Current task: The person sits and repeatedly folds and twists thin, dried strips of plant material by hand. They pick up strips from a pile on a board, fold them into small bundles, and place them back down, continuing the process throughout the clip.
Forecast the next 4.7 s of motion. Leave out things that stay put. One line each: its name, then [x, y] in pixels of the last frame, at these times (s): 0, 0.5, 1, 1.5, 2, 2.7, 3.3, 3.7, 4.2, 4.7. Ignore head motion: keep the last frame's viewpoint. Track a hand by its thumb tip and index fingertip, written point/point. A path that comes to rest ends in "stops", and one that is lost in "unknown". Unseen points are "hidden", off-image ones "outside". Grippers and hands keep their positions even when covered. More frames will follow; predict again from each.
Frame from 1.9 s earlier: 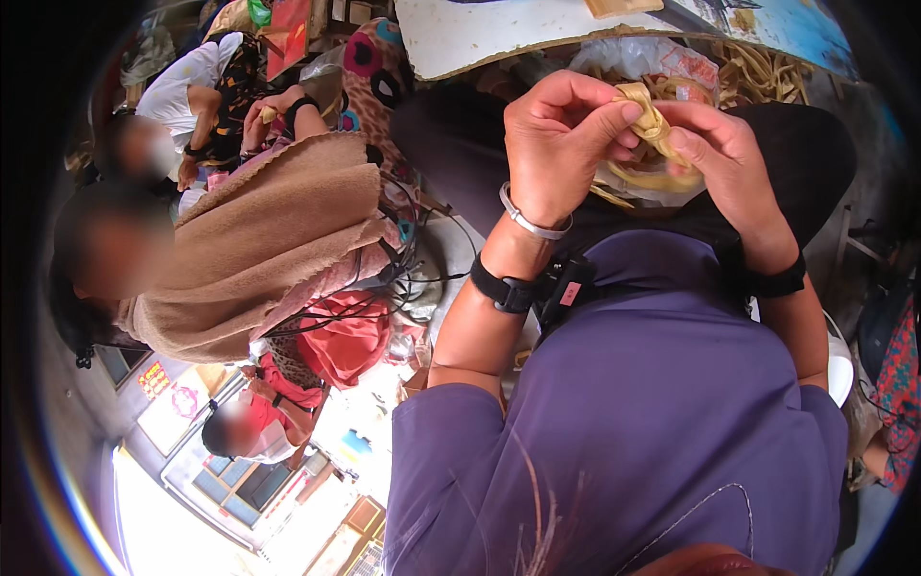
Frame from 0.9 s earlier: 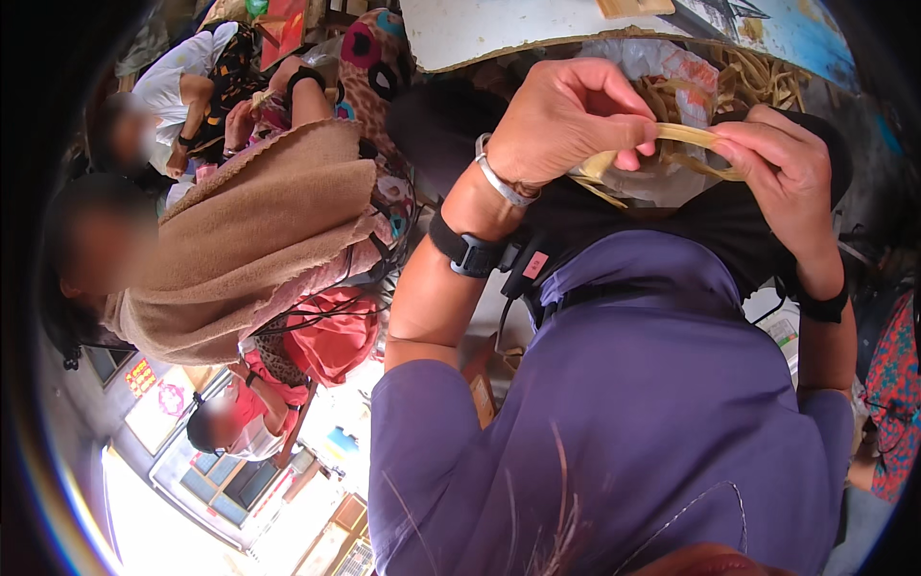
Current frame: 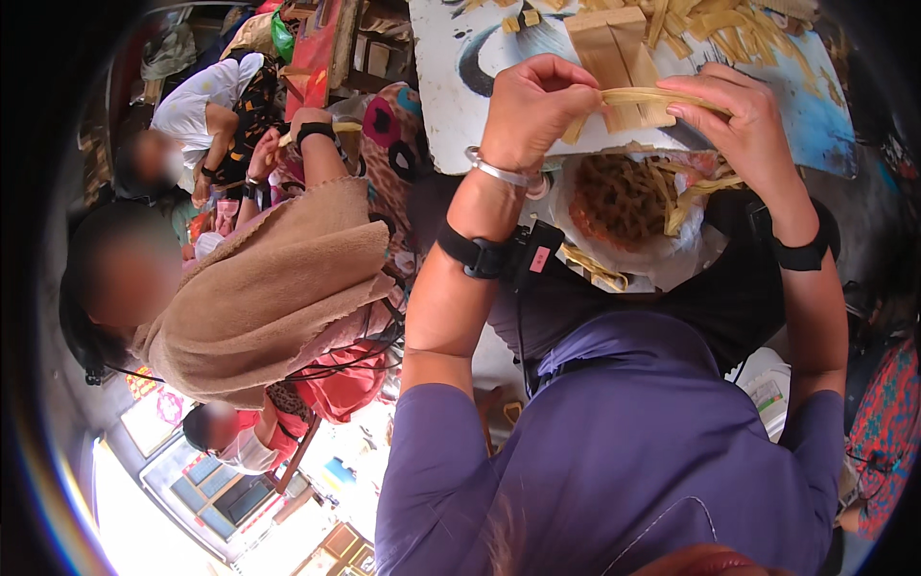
long pale yellow strip: [648, 96] [632, 70] [713, 166] [657, 240] [676, 262] [681, 261] [684, 238] [693, 239] [673, 235] [683, 223]
left hand: [599, 98]/[593, 89] [584, 69]/[583, 65] [590, 159]/[588, 151] [647, 210]/[659, 214] [646, 242]/[643, 223] [655, 263]/[679, 256] [664, 249]/[674, 239] [682, 244]/[696, 233] [654, 243]/[647, 242] [666, 229]/[660, 220]
right hand: [676, 112]/[662, 79] [661, 65]/[653, 58] [765, 123]/[761, 113] [641, 319]/[653, 312] [722, 266]/[733, 234] [688, 248]/[676, 239] [691, 239]/[683, 224] [699, 249]/[697, 232] [679, 246]/[693, 207] [690, 235]/[699, 189]

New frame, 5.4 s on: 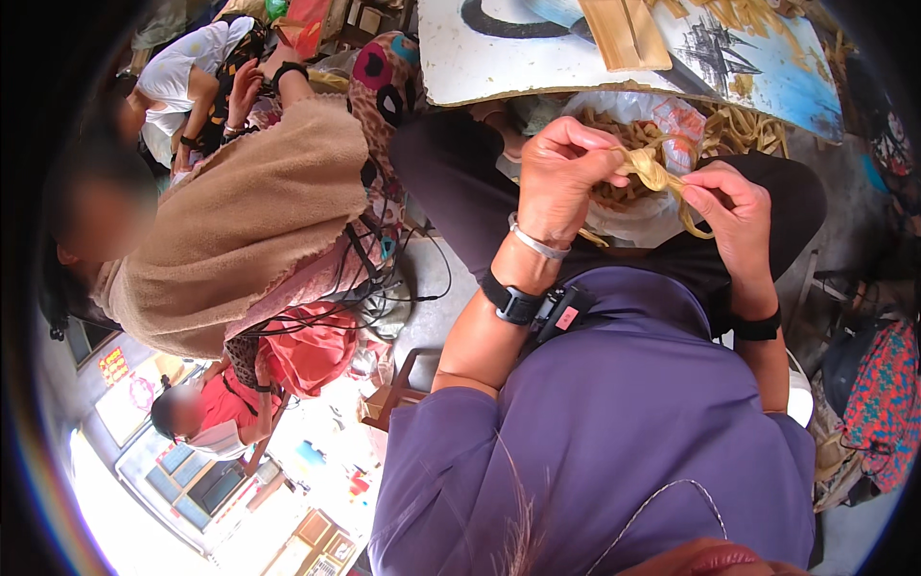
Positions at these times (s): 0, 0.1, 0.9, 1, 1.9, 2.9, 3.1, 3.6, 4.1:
long pale yellow strip: [659, 174] [660, 175] [674, 171] [671, 176] [693, 139] [711, 117] [730, 168] [665, 189] [707, 198]
small knotted yellow strip: hidden hidden hidden hidden hidden [602, 119] [609, 151] [637, 159] [660, 198]
left hand: [619, 153]/[605, 146] [608, 150]/[596, 143] [644, 181]/[632, 167] [646, 185]/[620, 190] [636, 118]/[646, 133] [587, 105]/[599, 102] [592, 141]/[600, 131] [623, 159]/[626, 147] [664, 226]/[668, 179]
right hand: [685, 189]/[682, 180] [691, 190]/[689, 182] [689, 185]/[685, 180] [691, 188]/[689, 179] [695, 151]/[691, 124] [753, 90]/[753, 82] [718, 163]/[720, 149] [647, 196]/[650, 169] [684, 176]/[680, 190]

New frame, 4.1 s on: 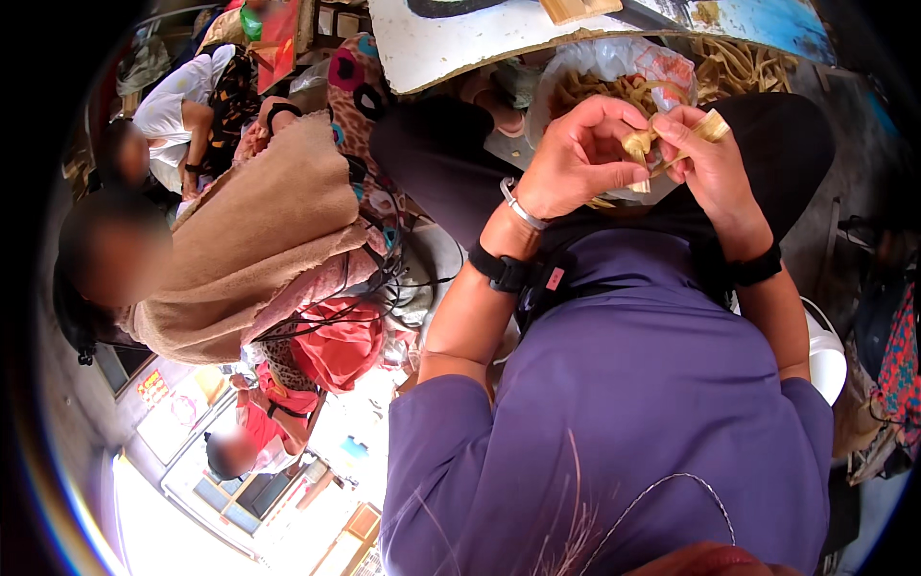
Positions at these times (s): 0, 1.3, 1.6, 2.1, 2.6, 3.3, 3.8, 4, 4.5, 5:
long pale yellow strip: [691, 138] [614, 167] [591, 172] [605, 166] [604, 150] [620, 137] [623, 155] [622, 172] [626, 181] [645, 113]
left hand: [645, 174]/[641, 124] [600, 127]/[603, 108] [580, 116]/[605, 108] [554, 116]/[560, 96] [599, 154]/[592, 124] [598, 135]/[592, 130] [599, 167]/[592, 160] [586, 178]/[582, 175] [603, 134]/[633, 188] [604, 119]/[599, 100]
right hand: [661, 118]/[661, 135] [648, 201]/[640, 190] [627, 220]/[619, 212] [668, 173]/[651, 163] [615, 167]/[607, 136] [651, 149]/[626, 135] [649, 161]/[655, 161] [657, 171]/[658, 166] [663, 175]/[665, 171] [654, 132]/[641, 98]

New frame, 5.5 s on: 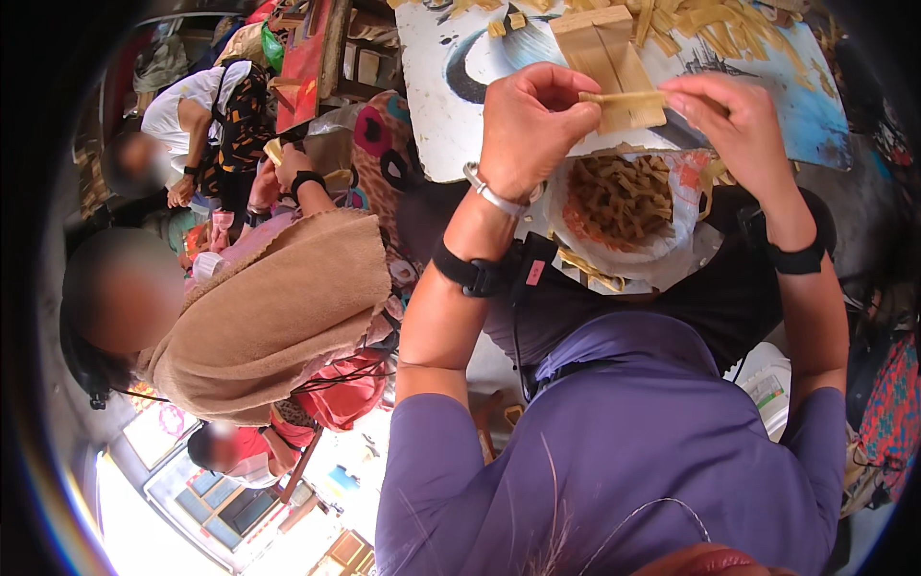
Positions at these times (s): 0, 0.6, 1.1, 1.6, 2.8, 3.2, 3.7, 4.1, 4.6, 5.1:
long pale yellow strip: [633, 98] [645, 76] [687, 246] [624, 290] [666, 262] [650, 263] [635, 282] [658, 243] [621, 78] [720, 81]
left hand: [594, 111]/[593, 98] [572, 85]/[570, 80] [600, 197]/[603, 202] [608, 262]/[608, 241] [662, 273]/[653, 267] [606, 261]/[606, 271] [640, 231]/[650, 292] [617, 207]/[630, 247] [580, 85]/[582, 77] [570, 131]/[577, 119]
right hand: [672, 104]/[667, 92] [664, 73]/[663, 63] [674, 251]/[675, 239] [662, 329]/[654, 321] [682, 266]/[661, 243] [694, 273]/[685, 258] [683, 274]/[678, 262] [705, 238]/[700, 225] [656, 70]/[649, 62] [726, 86]/[724, 68]

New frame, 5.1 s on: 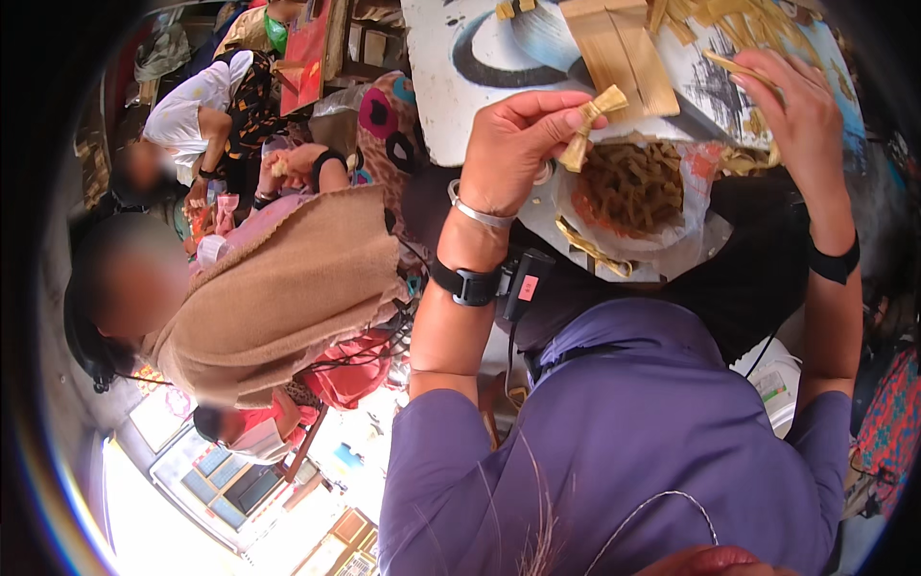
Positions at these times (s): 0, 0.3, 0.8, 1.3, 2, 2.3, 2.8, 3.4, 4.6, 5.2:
long pale yellow strip: [737, 69] [704, 264] [622, 257] [762, 344] [659, 399] [627, 301] [642, 220] [634, 231] [664, 221] [629, 55]
small knotted yellow strip: [589, 122] [624, 196] hidden hidden hidden hidden hidden hidden hidden hidden
left hand: [579, 112]/[587, 99] [615, 199]/[612, 196] [618, 258]/[603, 237] [676, 350]/[708, 369] [547, 434]/[586, 478] [586, 315]/[600, 319] [634, 237]/[625, 222] [580, 225]/[579, 220] [633, 217]/[638, 208] [584, 58]/[588, 55]
right hand: [743, 74]/[741, 56] [688, 252]/[693, 244] [610, 361]/[606, 354] [785, 330]/[833, 308] [648, 418]/[650, 370] [627, 301]/[617, 284] [665, 239]/[634, 213] [683, 240]/[668, 225] [688, 217]/[680, 226] [665, 52]/[661, 44]

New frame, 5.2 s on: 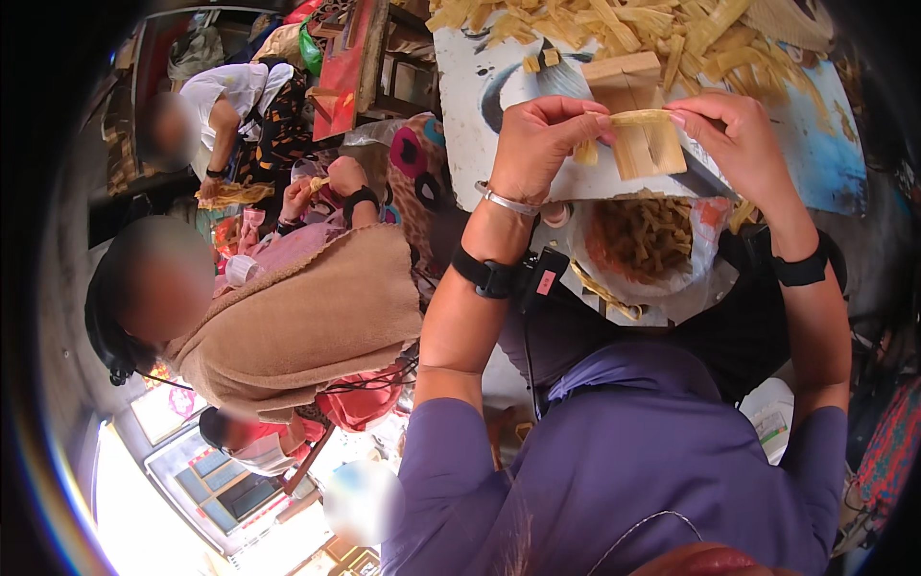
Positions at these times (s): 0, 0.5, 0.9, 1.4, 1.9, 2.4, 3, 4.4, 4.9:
long pale yellow strip: [643, 117] [723, 155] [631, 330] [617, 371] [638, 282] [632, 304] [651, 279] [666, 298] [677, 292]
left hand: [602, 120]/[606, 116] [588, 154]/[612, 151] [650, 270]/[653, 280] [582, 390]/[594, 381] [604, 305]/[615, 297] [621, 296]/[621, 295] [654, 300]/[642, 292] [658, 316]/[672, 274] [636, 244]/[664, 276]
right hand: [676, 114]/[673, 104] [733, 163]/[719, 139] [645, 331]/[629, 327] [605, 426]/[602, 431] [646, 268]/[644, 241] [642, 316]/[636, 298] [668, 292]/[649, 270] [685, 294]/[679, 295] [700, 288]/[696, 292]

